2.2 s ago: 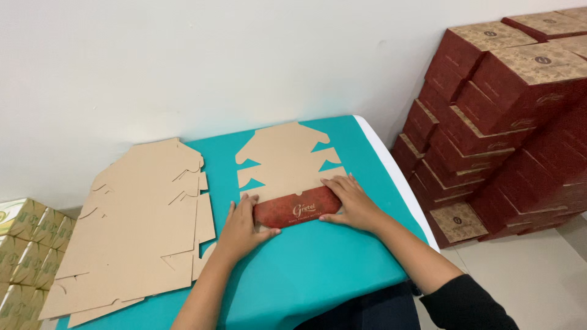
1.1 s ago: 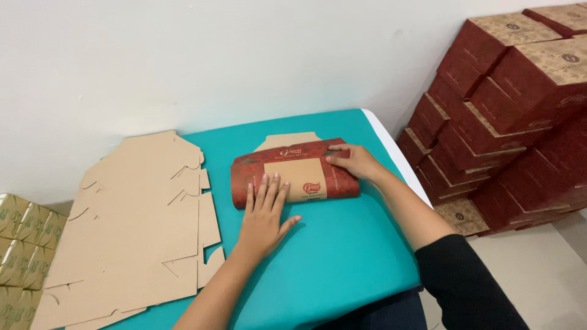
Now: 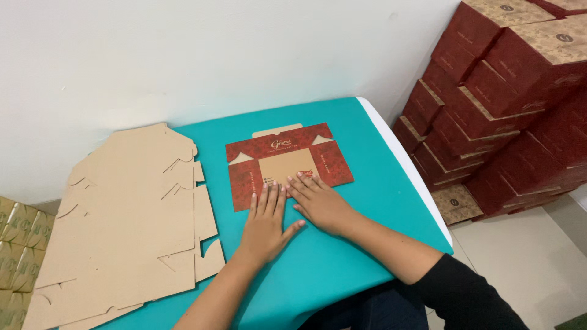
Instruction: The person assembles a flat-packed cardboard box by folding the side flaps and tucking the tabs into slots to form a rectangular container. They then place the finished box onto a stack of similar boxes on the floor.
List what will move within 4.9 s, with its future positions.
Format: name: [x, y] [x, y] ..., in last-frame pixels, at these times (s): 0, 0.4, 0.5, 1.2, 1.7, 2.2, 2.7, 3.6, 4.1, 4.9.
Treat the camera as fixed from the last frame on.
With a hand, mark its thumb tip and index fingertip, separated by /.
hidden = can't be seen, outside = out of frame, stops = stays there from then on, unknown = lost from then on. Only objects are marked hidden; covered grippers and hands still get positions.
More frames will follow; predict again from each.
red and tan printed cardboard box blank: [288, 165] [288, 165] [288, 165] [287, 168] [292, 165] [297, 154] [292, 164] stops
left hand: [305, 223]/[285, 190] [304, 224]/[284, 192] [303, 222]/[284, 192] [295, 213]/[280, 184] [269, 207]/[239, 178] [250, 195]/[241, 156] [240, 183]/[229, 153] [304, 220]/[290, 187] [312, 228]/[294, 194] [311, 228]/[294, 193]
right hand: [294, 207]/[287, 187] [296, 209]/[289, 192] [300, 209]/[295, 192] [310, 206]/[307, 176] [317, 199]/[332, 144] [336, 183]/[350, 129] [334, 162]/[353, 125] [307, 196]/[295, 185] [302, 206]/[296, 198] [342, 198]/[340, 191]

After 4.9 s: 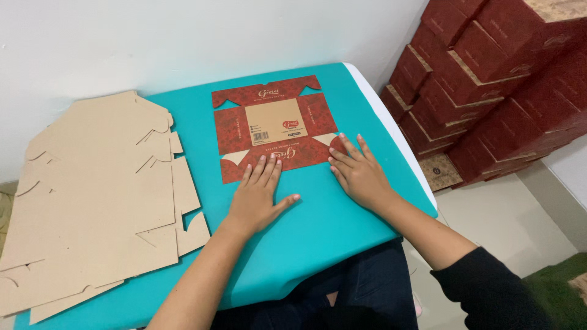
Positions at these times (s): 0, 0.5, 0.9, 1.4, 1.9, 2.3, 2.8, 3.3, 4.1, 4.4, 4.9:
red and tan printed cardboard box blank: [276, 126] [277, 124] [276, 126] [274, 104] [265, 170] [288, 153] [282, 153] [282, 146] stops
left hand: [299, 197]/[280, 163] [255, 176]/[216, 154] [228, 141]/[207, 139] [217, 133]/[219, 120] [159, 151]/[154, 127] [253, 233]/[234, 173] [206, 210]/[224, 184] [226, 200]/[225, 195] [229, 201]/[229, 187] [237, 200]/[229, 188] [264, 215]/[229, 187]
right hand: [330, 166]/[327, 159] [334, 163]/[343, 140] [336, 162]/[342, 142] [356, 116]/[347, 104] [285, 193]/[277, 169] [292, 171]/[299, 150] [285, 177]/[289, 154] [252, 201]/[248, 184] [241, 201]/[236, 187] [243, 194]/[246, 190] [296, 168]/[288, 159]

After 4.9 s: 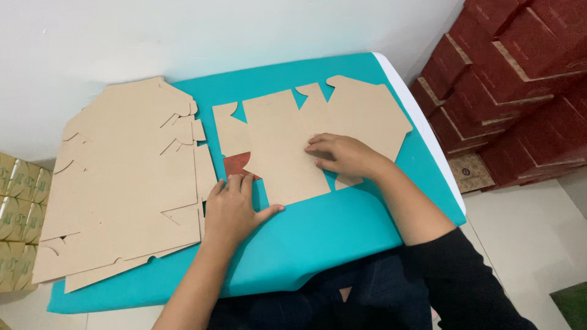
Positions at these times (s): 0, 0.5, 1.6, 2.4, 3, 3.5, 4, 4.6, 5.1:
red and tan printed cardboard box blank: [303, 138] [303, 137] [308, 130] [311, 131] [309, 129] [312, 130] [300, 131] [299, 127] [299, 127]
left hand: [282, 206]/[249, 176] [276, 198]/[250, 179] [266, 189]/[253, 166] [294, 210]/[278, 171] [294, 209]/[277, 171] [294, 209]/[277, 171] [289, 190]/[281, 164] [314, 161]/[313, 157] [314, 155]/[307, 150]
right hand: [317, 162]/[310, 152] [328, 177]/[309, 154] [304, 151]/[313, 157] [292, 170]/[287, 163] [311, 170]/[302, 165] [329, 169]/[320, 165] [352, 148]/[340, 139] [352, 146]/[340, 138] [333, 148]/[339, 143]

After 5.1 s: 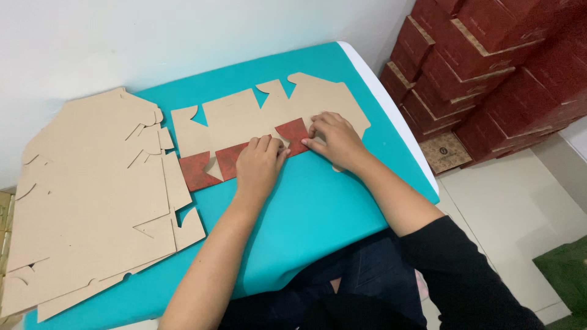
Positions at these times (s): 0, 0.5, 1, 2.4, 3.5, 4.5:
left hand: [286, 152]/[279, 147] [303, 176]/[291, 156] [300, 177]/[291, 155] [313, 148]/[307, 138] [318, 155]/[316, 123] [341, 176]/[327, 145]
right hand: [305, 143]/[311, 137] [296, 148]/[310, 134] [307, 146]/[309, 124] [357, 133]/[345, 120] [341, 128]/[356, 129] [352, 130]/[384, 88]

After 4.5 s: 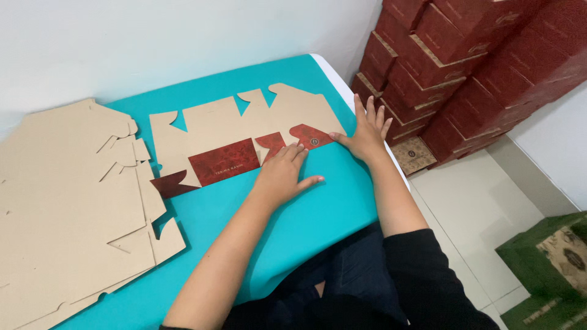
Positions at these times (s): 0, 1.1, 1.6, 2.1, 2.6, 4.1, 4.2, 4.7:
red and tan printed cardboard box blank: [246, 134] [240, 157] [243, 144] [243, 143] [242, 142] [258, 143] [271, 143] [273, 139]
left hand: [322, 180]/[306, 151] [273, 223]/[243, 215] [245, 236]/[226, 198] [239, 226]/[235, 216] [233, 219]/[232, 213] [226, 224]/[231, 219] [208, 219]/[218, 209] [257, 218]/[209, 196]
right hand: [330, 136]/[356, 96] [288, 201]/[281, 184] [277, 213]/[272, 182] [280, 213]/[271, 196] [275, 201]/[283, 194] [295, 191]/[280, 186] [296, 195]/[279, 193] [270, 200]/[256, 190]

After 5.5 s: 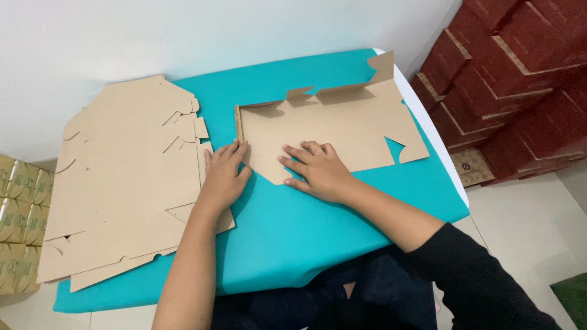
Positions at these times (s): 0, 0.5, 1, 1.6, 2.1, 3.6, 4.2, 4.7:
red and tan printed cardboard box blank: [328, 128] [326, 129] [329, 132] [329, 129] [329, 129] [316, 134] stops
left hand: [248, 167]/[247, 143] [255, 172]/[243, 137] [256, 177]/[249, 160] [251, 164]/[244, 162] [250, 165]/[244, 161] [280, 174]/[281, 160] [296, 193]/[293, 157] [294, 179]/[286, 150]
right hand: [287, 183]/[282, 161] [289, 192]/[282, 160] [283, 168]/[285, 166] [277, 146]/[289, 146] [276, 166]/[270, 163] [317, 156]/[308, 145] [310, 169]/[304, 151] [297, 161]/[299, 158]

